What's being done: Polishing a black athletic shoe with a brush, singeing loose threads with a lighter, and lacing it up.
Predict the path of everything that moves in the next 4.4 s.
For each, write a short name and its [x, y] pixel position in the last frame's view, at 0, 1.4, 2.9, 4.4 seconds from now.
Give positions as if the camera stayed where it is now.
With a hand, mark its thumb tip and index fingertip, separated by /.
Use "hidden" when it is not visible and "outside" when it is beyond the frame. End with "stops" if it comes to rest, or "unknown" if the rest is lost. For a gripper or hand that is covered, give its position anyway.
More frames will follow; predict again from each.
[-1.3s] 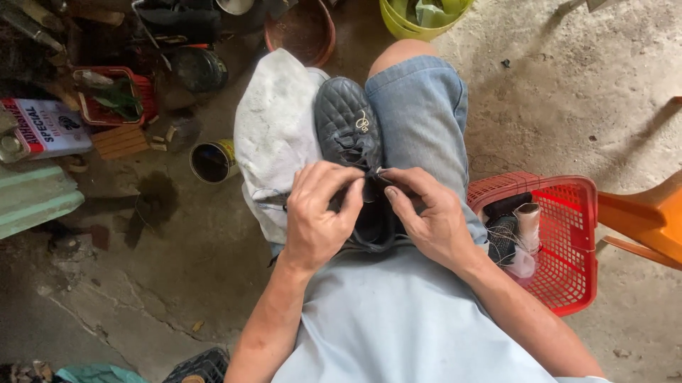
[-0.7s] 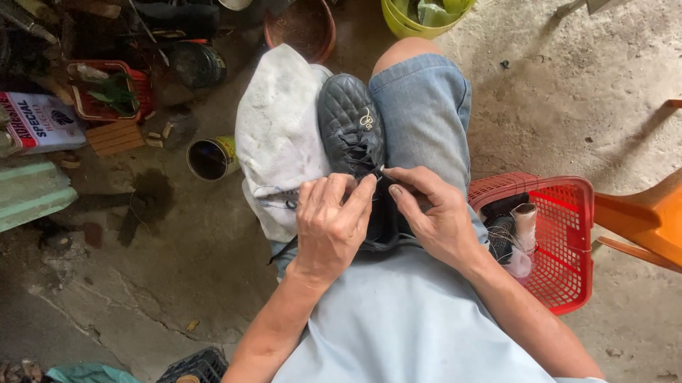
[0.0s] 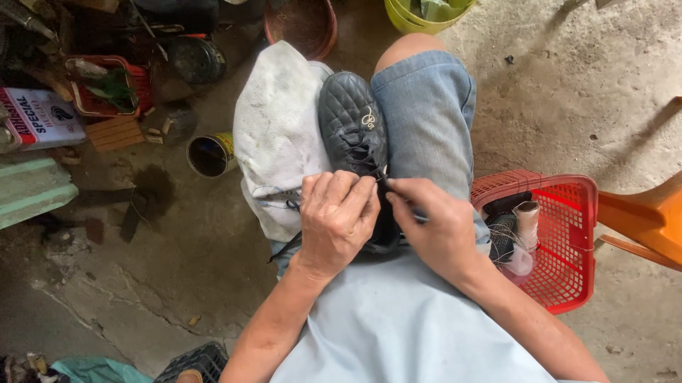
black athletic shoe: [357, 145] [360, 149] [356, 157] [331, 188]
left hand: [371, 183]/[375, 184] [366, 175]/[370, 173] [348, 198]/[353, 192] [254, 215]/[253, 186]
right hand: [394, 193]/[390, 181] [390, 187]/[387, 169] [383, 206]/[384, 143] [391, 203]/[405, 166]

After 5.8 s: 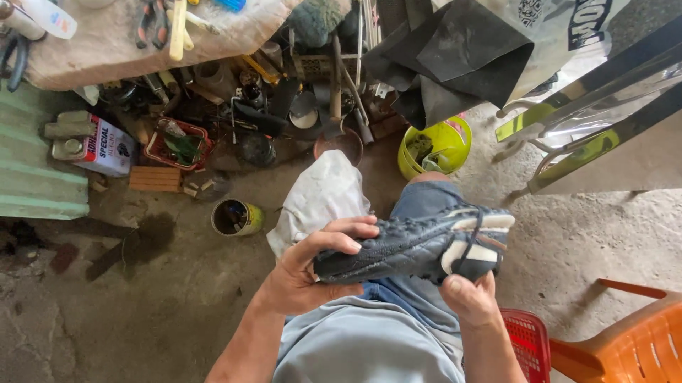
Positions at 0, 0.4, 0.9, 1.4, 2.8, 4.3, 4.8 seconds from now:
black athletic shoe: [416, 247] [395, 223] [373, 216] [380, 215] [418, 233] [428, 257] [411, 250]
wooden shoe brush: [178, 27] [178, 27] [178, 8] [171, 66] [295, 190] [408, 200] [392, 182]
left hand: [359, 289]/[355, 249] [331, 213]/[316, 172] [196, 32]/[170, 9] [211, 126]/[214, 120] [293, 218]/[295, 206] [391, 223]/[407, 208] [378, 209]/[387, 189]
right hand: [449, 279]/[446, 248] [422, 232]/[411, 226] [386, 209]/[369, 212] [370, 230]/[367, 238] [411, 257]/[406, 246] [468, 217]/[426, 198] [422, 228]/[409, 204]

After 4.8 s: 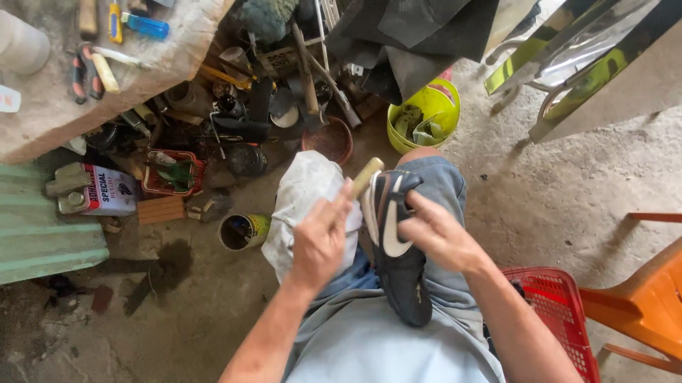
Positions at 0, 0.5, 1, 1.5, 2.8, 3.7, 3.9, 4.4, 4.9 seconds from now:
black athletic shoe: [397, 245] [360, 216] [349, 217] [324, 214] [277, 243] [284, 231] [283, 247] [277, 253] [292, 249]
wooden shoe brush: [359, 183] [320, 205] [281, 227] [257, 255] [252, 291] [189, 247] [196, 278] [182, 303] [198, 302]
left hand: [352, 213]/[357, 191] [316, 235]/[310, 206] [276, 252]/[271, 231] [249, 278]/[252, 254] [239, 303]/[241, 288] [239, 256]/[218, 239] [245, 280]/[220, 267] [227, 299]/[207, 288] [238, 304]/[222, 287]
right hand: [404, 220]/[387, 197] [349, 243]/[363, 233] [333, 250]/[320, 251] [317, 261]/[316, 269] [305, 318]/[314, 314] [351, 274]/[339, 263] [331, 287]/[326, 266] [323, 264]/[306, 250] [342, 260]/[316, 234]

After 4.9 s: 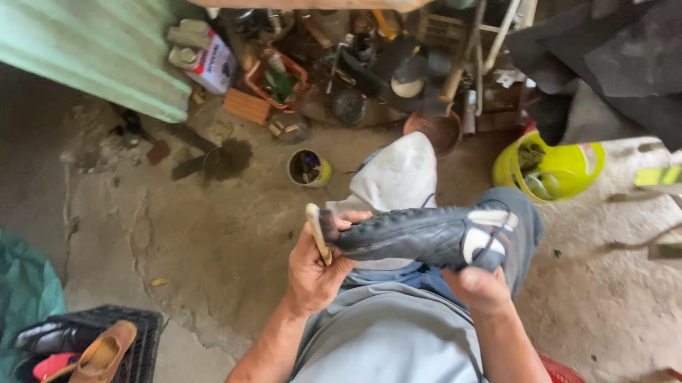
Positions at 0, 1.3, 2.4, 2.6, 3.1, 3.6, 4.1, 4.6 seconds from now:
black athletic shoe: [424, 236] [454, 238] [445, 219] [425, 218] [422, 213] [419, 215] [463, 221] [538, 264]
wooden shoe brush: [320, 233] [398, 211] [376, 192] [368, 200] [390, 197] [376, 184] [329, 224] [363, 264]
left hand: [356, 258]/[347, 233] [391, 232]/[393, 225] [366, 210]/[370, 193] [363, 218]/[364, 198] [390, 229]/[398, 214] [373, 207]/[383, 191] [340, 240]/[329, 213] [360, 269]/[356, 264]
right hand: [463, 274]/[439, 230] [422, 248]/[424, 245] [474, 218]/[455, 219] [466, 216]/[433, 207] [487, 212]/[429, 204] [483, 209]/[433, 203] [496, 217]/[488, 214] [512, 268]/[515, 254]

